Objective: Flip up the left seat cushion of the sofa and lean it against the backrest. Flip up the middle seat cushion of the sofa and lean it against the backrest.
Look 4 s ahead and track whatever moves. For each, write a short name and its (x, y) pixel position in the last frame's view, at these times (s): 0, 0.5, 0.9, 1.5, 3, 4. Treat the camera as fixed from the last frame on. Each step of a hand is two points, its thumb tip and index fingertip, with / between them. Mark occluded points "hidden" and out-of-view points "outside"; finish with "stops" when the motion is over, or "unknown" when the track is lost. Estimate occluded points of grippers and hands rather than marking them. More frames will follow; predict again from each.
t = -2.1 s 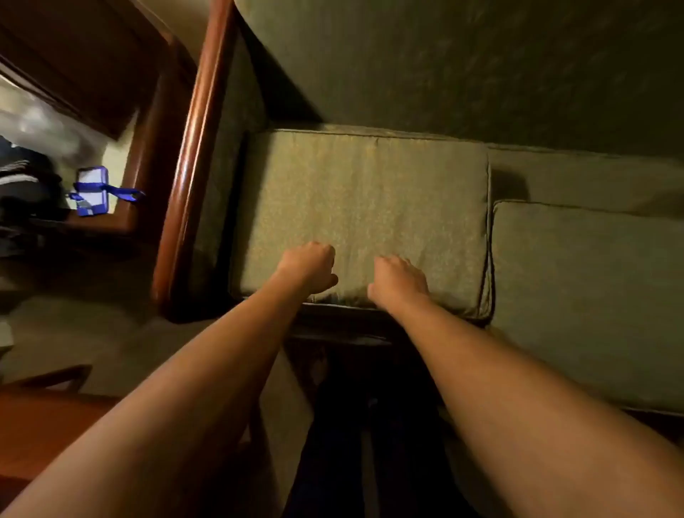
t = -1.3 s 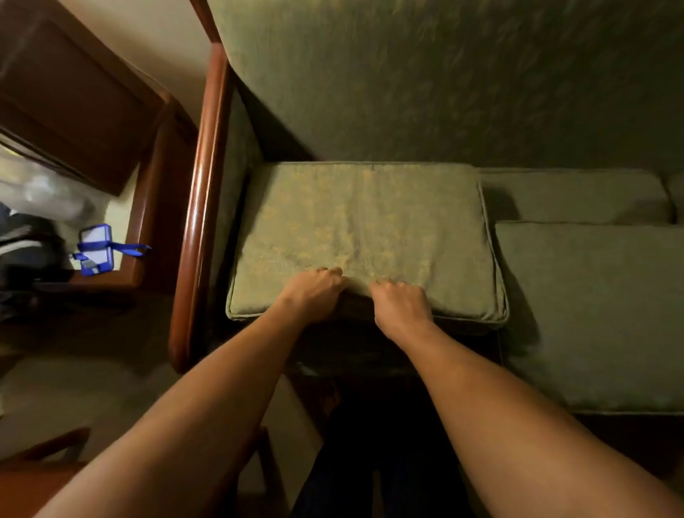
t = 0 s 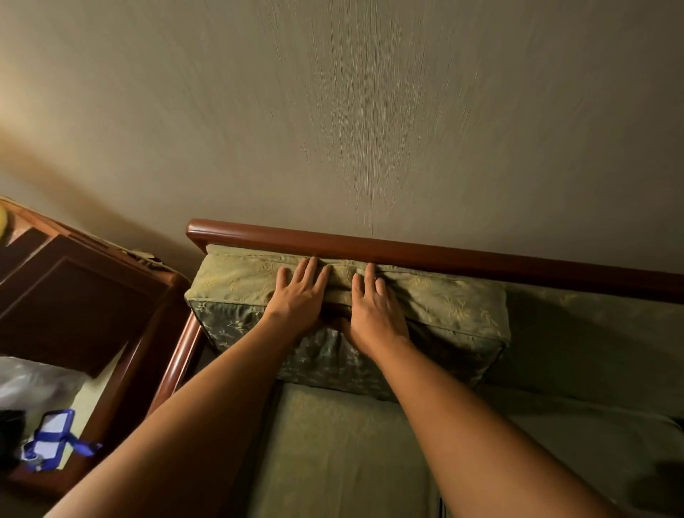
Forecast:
green sofa cushion: (347, 320) (341, 325) (333, 325) stops
left hand: (332, 306)/(325, 259) (322, 321)/(334, 280) (344, 510)/(352, 428) unknown
right hand: (346, 310)/(360, 267) (368, 329)/(373, 280) (399, 501)/(424, 420) unknown

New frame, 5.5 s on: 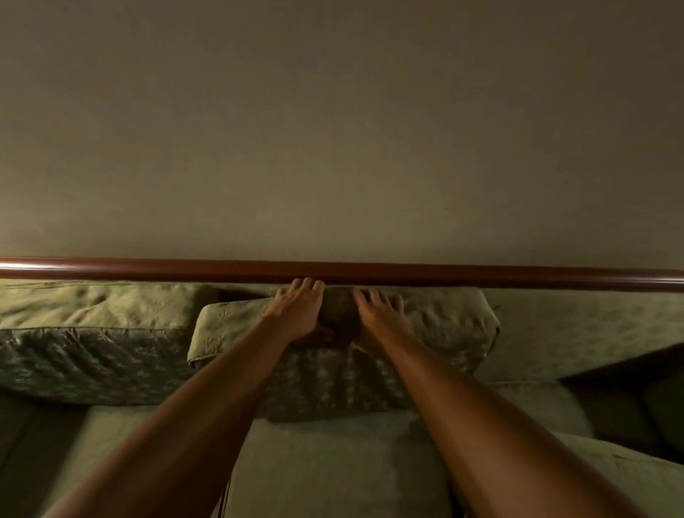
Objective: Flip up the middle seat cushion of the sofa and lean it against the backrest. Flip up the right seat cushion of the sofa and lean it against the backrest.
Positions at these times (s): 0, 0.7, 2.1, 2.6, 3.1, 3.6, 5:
green sofa cushion: (625, 475) (625, 475) (625, 475) (625, 475) (625, 475) (625, 475) (679, 434)
left hand: (327, 320)/(323, 284) (313, 327)/(320, 287) outside outside outside outside outside
right hand: (347, 340)/(352, 287) (360, 331)/(353, 298) outside outside outside outside outside

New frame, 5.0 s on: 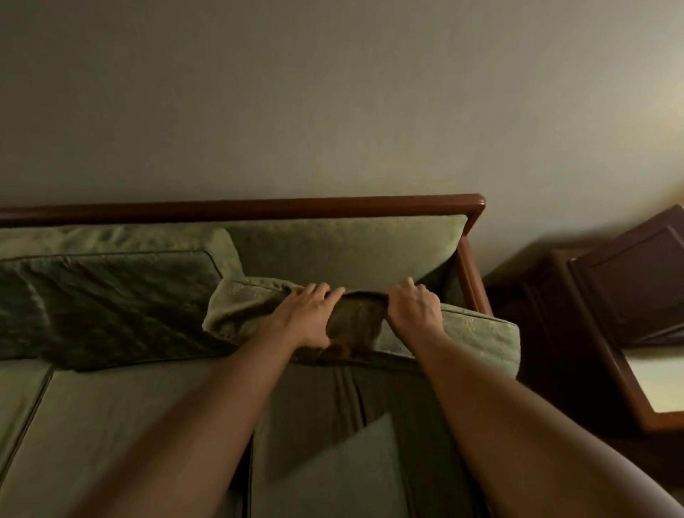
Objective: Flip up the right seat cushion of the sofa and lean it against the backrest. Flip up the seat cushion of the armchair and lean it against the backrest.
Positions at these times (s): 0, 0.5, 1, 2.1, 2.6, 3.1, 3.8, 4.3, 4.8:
green sofa cushion: (363, 326) (361, 287) (346, 251) (339, 272) (339, 272) hidden hidden hidden hidden
left hand: (338, 339)/(342, 283) (335, 299)/(344, 250) (317, 230)/(320, 197) (526, 344)/(531, 328) outside unknown
right hand: (392, 290)/(392, 290) (381, 307)/(377, 249) (365, 237)/(360, 211) (534, 354)/(554, 339) outside unknown

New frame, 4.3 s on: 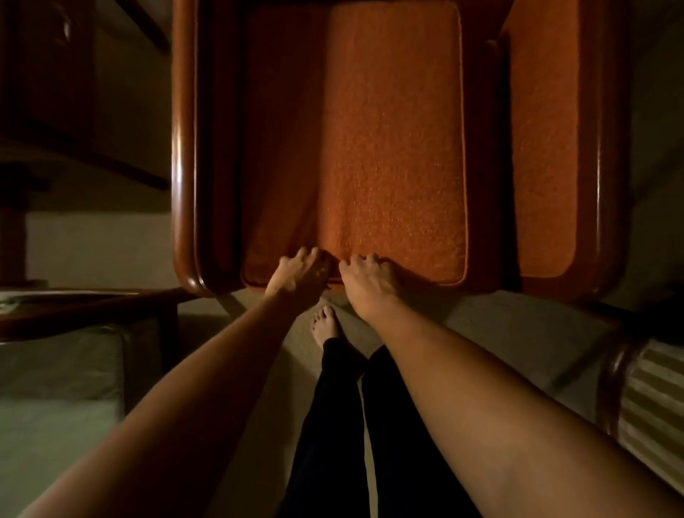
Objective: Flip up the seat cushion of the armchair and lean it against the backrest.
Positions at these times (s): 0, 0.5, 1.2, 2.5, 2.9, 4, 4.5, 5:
orange armchair cushion: (353, 144) (376, 134) (432, 78) outside outside outside outside outside
left hand: (324, 284)/(329, 252) (344, 261)/(343, 221) unknown
right hand: (354, 280)/(349, 268) (407, 245)/(388, 244) unknown

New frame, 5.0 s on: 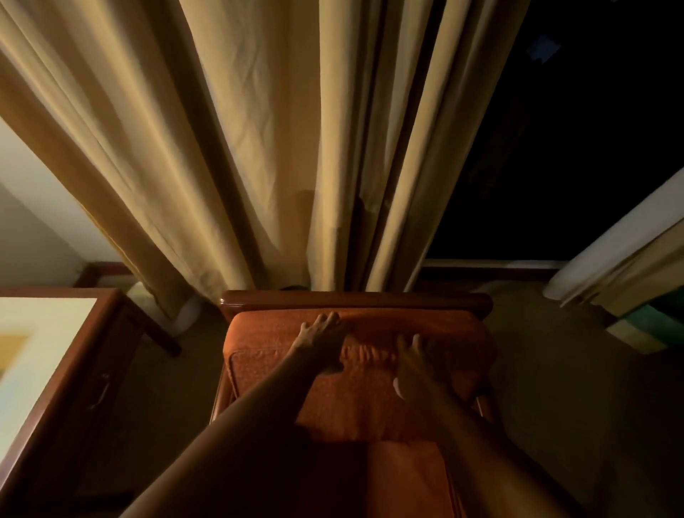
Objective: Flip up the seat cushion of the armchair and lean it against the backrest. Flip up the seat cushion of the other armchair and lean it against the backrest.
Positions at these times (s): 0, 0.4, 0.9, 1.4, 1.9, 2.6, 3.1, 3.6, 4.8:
orange armchair cushion: (358, 368) (372, 379) (372, 379) hidden hidden hidden hidden hidden hidden
left hand: (340, 366)/(351, 321) (333, 385)/(336, 344) outside unknown
right hand: (397, 373)/(402, 332) (387, 367)/(382, 343) outside unknown

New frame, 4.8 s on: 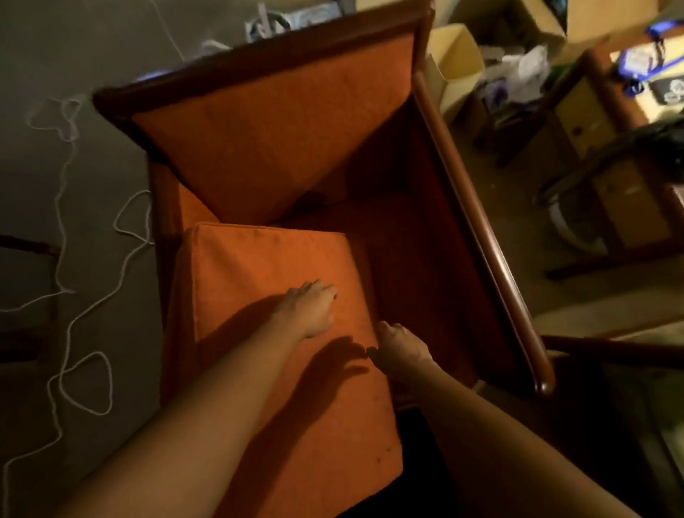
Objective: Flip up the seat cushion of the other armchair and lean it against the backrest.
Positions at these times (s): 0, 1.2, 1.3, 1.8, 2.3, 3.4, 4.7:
orange armchair cushion: (283, 363) (310, 288) (313, 276) (336, 215) (337, 189) (338, 315) (332, 303)
left hand: (330, 310)/(333, 291) (423, 231)/(394, 225) (418, 206)/(381, 207) (379, 179)/(325, 173) (327, 215)/(336, 114) (310, 270)/(288, 247) (299, 261)/(282, 251)
right hand: (369, 345)/(378, 331) (402, 283)/(406, 278) (401, 269)/(402, 251) (382, 218)/(375, 202) (390, 201)/(383, 144) (353, 268)/(355, 226) (320, 261)/(321, 223)

